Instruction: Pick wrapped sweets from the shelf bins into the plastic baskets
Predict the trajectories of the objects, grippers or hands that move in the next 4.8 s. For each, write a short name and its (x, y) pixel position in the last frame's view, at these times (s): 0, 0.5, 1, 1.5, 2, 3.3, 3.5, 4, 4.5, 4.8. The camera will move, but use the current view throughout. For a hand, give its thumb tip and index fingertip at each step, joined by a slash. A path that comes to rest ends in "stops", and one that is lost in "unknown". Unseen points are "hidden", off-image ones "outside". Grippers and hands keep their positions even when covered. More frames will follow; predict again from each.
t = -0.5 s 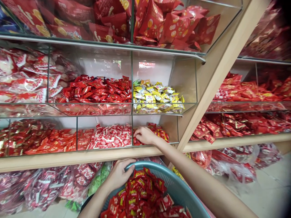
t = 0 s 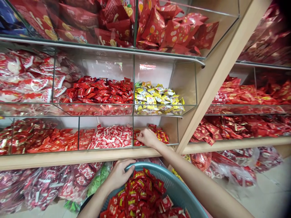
red and yellow wrapped sweet: hidden (139, 138) (141, 151) (149, 186) hidden hidden hidden hidden hidden hidden
red and yellow wrapped sweet: hidden hidden hidden hidden hidden hidden (144, 136) (148, 139) (146, 192) (146, 192)
right hand: (138, 137)/(140, 141) (142, 134)/(142, 138) (148, 144)/(149, 150) (152, 180)/(155, 188) (154, 191)/(156, 197) (147, 140)/(147, 143) (147, 136)/(147, 139) (150, 136)/(151, 138) (148, 186)/(150, 192) (148, 186)/(150, 192)

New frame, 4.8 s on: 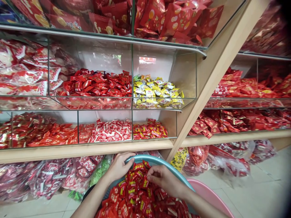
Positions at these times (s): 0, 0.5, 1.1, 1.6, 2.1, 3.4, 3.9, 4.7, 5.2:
right hand: (146, 176)/(149, 181) (149, 152)/(149, 155) (143, 122)/(143, 128) (138, 120)/(135, 127) (146, 129)/(150, 134) (157, 137)/(155, 133) (158, 139)/(154, 131) (156, 138)/(151, 130) (157, 132)/(155, 123)

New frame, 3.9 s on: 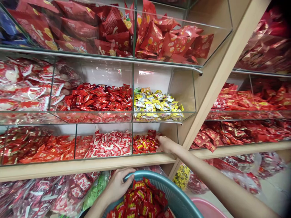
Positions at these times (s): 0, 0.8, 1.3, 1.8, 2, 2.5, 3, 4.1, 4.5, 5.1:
red and yellow wrapped sweet: hidden (153, 146) (156, 145) (152, 183) (152, 188) (148, 191) (145, 190) hidden hidden hidden
red and yellow wrapped sweet: hidden hidden hidden hidden hidden hidden hidden hidden (162, 145) (148, 182)
right hand: (159, 152)/(155, 144) (158, 152)/(152, 142) (158, 146)/(156, 136) (156, 179)/(154, 167) (156, 184)/(153, 172) (152, 187)/(150, 175) (150, 186)/(147, 176) unknown

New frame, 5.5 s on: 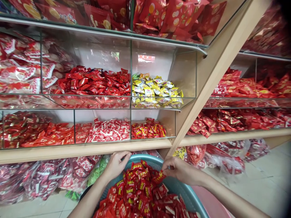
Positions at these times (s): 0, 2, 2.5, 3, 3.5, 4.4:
right hand: (164, 171)/(163, 175) (151, 120)/(152, 117) (152, 118)/(153, 118) (158, 130)/(156, 131) (154, 121)/(154, 124) (144, 122)/(147, 125)

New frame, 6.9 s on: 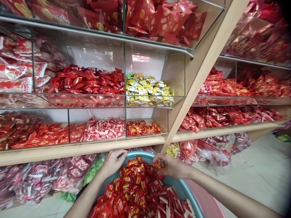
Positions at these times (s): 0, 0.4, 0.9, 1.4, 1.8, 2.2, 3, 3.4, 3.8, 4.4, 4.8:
red and yellow wrapped sweet: hidden hidden hidden hidden hidden hidden (153, 125) (153, 125) (153, 124) (149, 154) hidden
right hand: (160, 174)/(154, 164) (161, 172)/(149, 159) (160, 168)/(151, 162) (159, 168)/(147, 158) (156, 166)/(147, 158) (160, 129)/(159, 130) (159, 132)/(157, 128) (157, 132)/(156, 128) (155, 127)/(155, 121) (154, 156)/(145, 143) (163, 166)/(148, 159)

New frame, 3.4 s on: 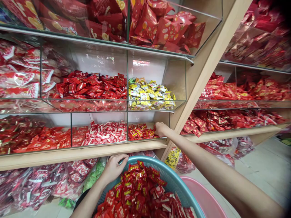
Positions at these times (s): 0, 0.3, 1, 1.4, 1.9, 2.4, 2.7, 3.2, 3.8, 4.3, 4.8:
red and yellow wrapped sweet: (155, 128) (155, 128) (151, 159) hidden hidden hidden hidden hidden hidden hidden hidden
right hand: (158, 136)/(158, 132) (157, 130)/(156, 124) (156, 161)/(147, 147) (166, 171)/(150, 164) (160, 174)/(158, 175) (162, 173)/(158, 174) (161, 174)/(158, 176) (155, 171)/(153, 169) (157, 134)/(159, 139) (159, 127)/(159, 132) (159, 134)/(160, 138)

